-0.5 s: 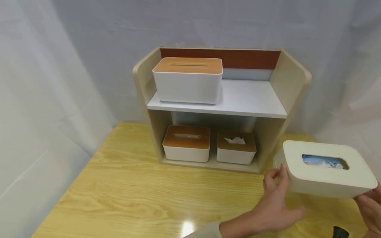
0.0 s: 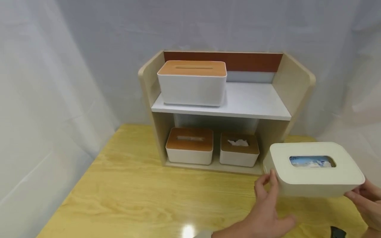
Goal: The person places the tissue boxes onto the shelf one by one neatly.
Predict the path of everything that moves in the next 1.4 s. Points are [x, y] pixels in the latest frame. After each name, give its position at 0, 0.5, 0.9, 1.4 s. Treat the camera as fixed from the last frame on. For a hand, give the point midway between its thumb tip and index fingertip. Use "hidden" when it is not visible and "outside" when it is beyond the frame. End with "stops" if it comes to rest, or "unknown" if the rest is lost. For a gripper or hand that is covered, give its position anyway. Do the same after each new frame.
cream tissue box with oval slot: [315, 169] [304, 161] [300, 155] hidden
left hand: [274, 187] [261, 179] [254, 174] unknown

